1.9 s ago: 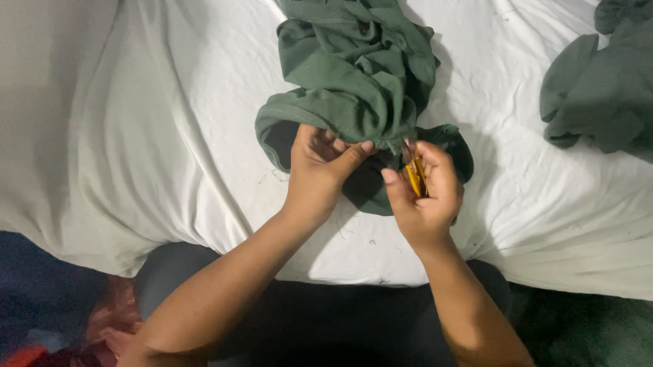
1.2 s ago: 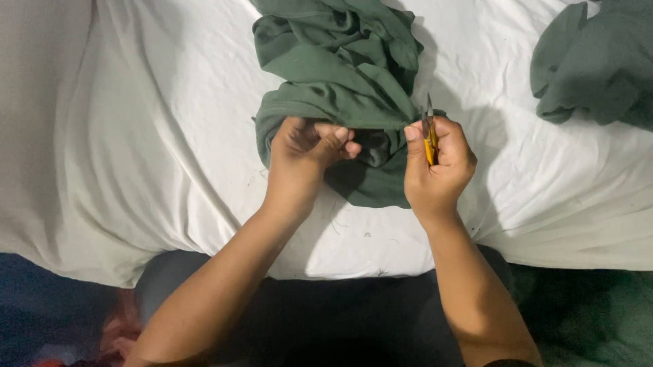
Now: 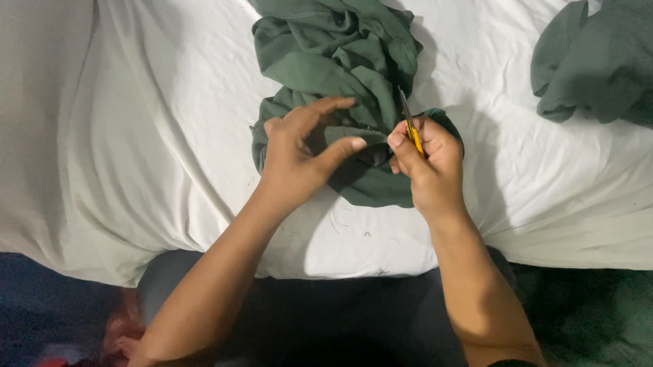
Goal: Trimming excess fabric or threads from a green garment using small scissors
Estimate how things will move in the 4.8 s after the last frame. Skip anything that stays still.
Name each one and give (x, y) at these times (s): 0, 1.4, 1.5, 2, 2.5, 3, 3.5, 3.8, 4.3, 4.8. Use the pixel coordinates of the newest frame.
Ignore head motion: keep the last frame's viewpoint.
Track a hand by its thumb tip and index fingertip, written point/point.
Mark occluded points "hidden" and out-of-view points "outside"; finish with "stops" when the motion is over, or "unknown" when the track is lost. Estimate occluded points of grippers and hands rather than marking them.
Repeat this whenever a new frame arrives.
small yellow-handled scissors: (411, 126) (373, 143) (373, 143) (377, 141) (400, 140) (392, 141) (389, 139) (383, 143) (375, 144) (374, 144)
left hand: (366, 143)/(351, 105) (351, 133)/(346, 120) (351, 132)/(346, 121) (348, 129)/(345, 119) (353, 156)/(347, 123) (342, 135)/(339, 121) (345, 136)/(341, 115) (340, 129)/(342, 118) (350, 134)/(351, 119) (348, 136)/(351, 124)
right hand: (393, 133)/(393, 140) (379, 152)/(375, 133) (378, 152)/(374, 135) (385, 146)/(379, 132) (380, 138)/(384, 134) (387, 146)/(391, 125) (390, 144)/(386, 126) (385, 149)/(382, 131) (378, 151)/(374, 137) (374, 150)/(371, 138)

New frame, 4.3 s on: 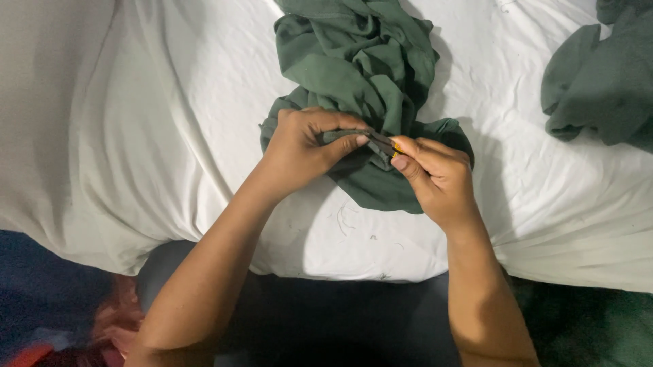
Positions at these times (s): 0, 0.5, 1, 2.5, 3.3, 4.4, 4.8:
small yellow-handled scissors: (391, 149) (391, 148) (391, 149) (403, 154) (410, 151) (393, 149) (396, 149)
left hand: (370, 136)/(372, 122) (368, 138)/(371, 127) (367, 142)/(372, 131) (364, 158)/(361, 135) (356, 130)/(358, 129) (362, 140)/(368, 118) (361, 141)/(364, 107)
right hand: (394, 156)/(390, 142) (390, 154)/(388, 142) (392, 153)/(389, 143) (393, 152)/(401, 144) (398, 156)/(408, 133) (390, 156)/(398, 131) (391, 159)/(400, 134)

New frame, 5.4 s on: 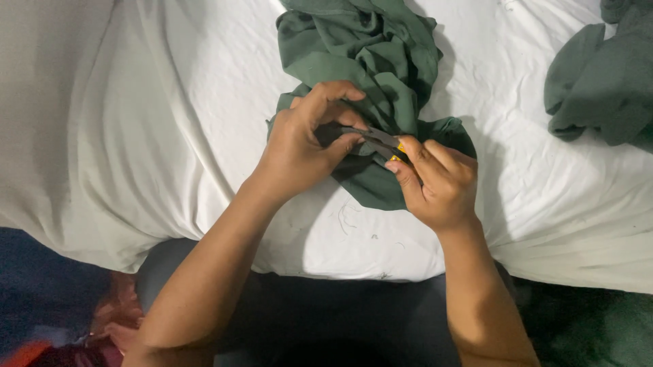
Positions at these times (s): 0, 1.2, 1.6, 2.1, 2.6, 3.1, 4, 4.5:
small yellow-handled scissors: (394, 149) (406, 146) (410, 152) (407, 152) (412, 151) (405, 150) stops
left hand: (361, 140)/(362, 96) (359, 139)/(366, 93) (373, 136)/(362, 130) (360, 125)/(359, 140) (360, 124)/(343, 134) (364, 127)/(349, 137) (353, 127)/(345, 131) (353, 131)/(349, 128)
right hand: (391, 161)/(398, 139) (399, 156)/(407, 134) (402, 141)/(409, 144) (396, 144)/(400, 142) (397, 154)/(412, 127) (396, 161)/(411, 132) stops

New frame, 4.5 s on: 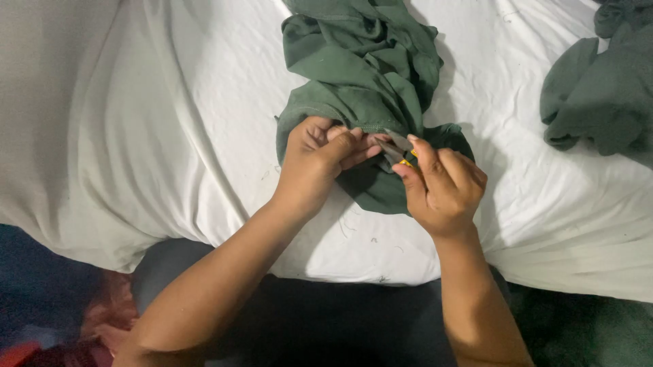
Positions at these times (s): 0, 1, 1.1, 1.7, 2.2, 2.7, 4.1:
small yellow-handled scissors: (406, 156) (414, 153) (436, 151) (443, 153) (430, 156) (437, 159) (425, 160)
left hand: (355, 134)/(351, 131) (371, 151)/(379, 148) (380, 147)/(387, 140) (366, 149)/(370, 142) (370, 150)/(375, 144) (364, 147)/(370, 135) (344, 141)/(345, 115)
right hand: (397, 165)/(412, 136) (402, 145)/(406, 145) (422, 138)/(417, 143) (430, 145)/(422, 146) (423, 146)/(419, 144) (426, 144)/(417, 148) (399, 149)/(419, 141)

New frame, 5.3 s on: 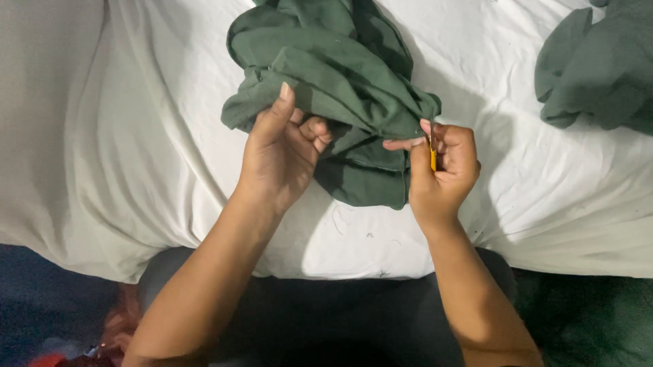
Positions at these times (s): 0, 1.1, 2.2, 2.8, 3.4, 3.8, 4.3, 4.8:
small yellow-handled scissors: (433, 152) (439, 135) (420, 168) (458, 135) (407, 162) (458, 155) (421, 157) (457, 160)
left hand: (291, 91)/(296, 114) (331, 119)/(309, 115) (337, 123)/(317, 119) (334, 119)/(317, 119) (351, 133)/(333, 120) (340, 123)/(323, 109) (352, 130)/(333, 108) (347, 126)/(334, 119)
right hand: (423, 138)/(428, 126) (410, 129)/(420, 126) (399, 151)/(401, 157) (431, 141)/(432, 156) (397, 142)/(398, 139) (431, 147)/(422, 153) (410, 138)/(406, 144) (433, 148)/(429, 146)

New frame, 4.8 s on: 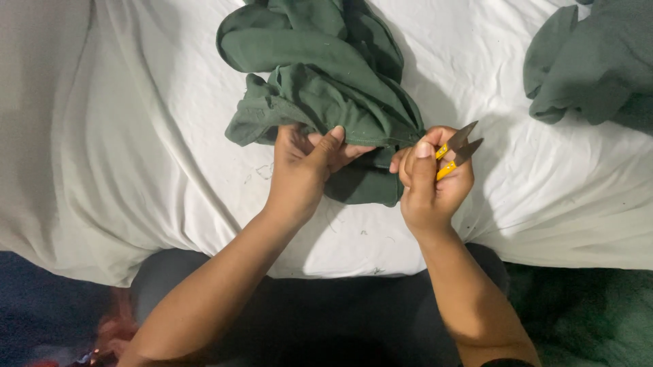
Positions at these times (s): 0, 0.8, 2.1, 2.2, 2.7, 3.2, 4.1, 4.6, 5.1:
small yellow-handled scissors: (449, 157) (422, 163) (402, 156) (399, 165) (371, 174) (377, 172) (409, 149) (391, 163) (402, 166)
left hand: (339, 125)/(327, 118) (342, 133)/(331, 116) (351, 135)/(351, 135) (350, 134)/(349, 134) (350, 132)/(350, 132) (349, 132)/(348, 135) (322, 131)/(319, 144) (337, 134)/(331, 150) (349, 143)/(353, 155)
right hand: (426, 146)/(421, 143) (384, 145)/(400, 129) (418, 151)/(383, 150) (411, 156)/(379, 165) (384, 166)/(355, 183) (386, 164)/(363, 178) (388, 135)/(388, 137) (376, 142)/(377, 136) (380, 139)/(382, 137)

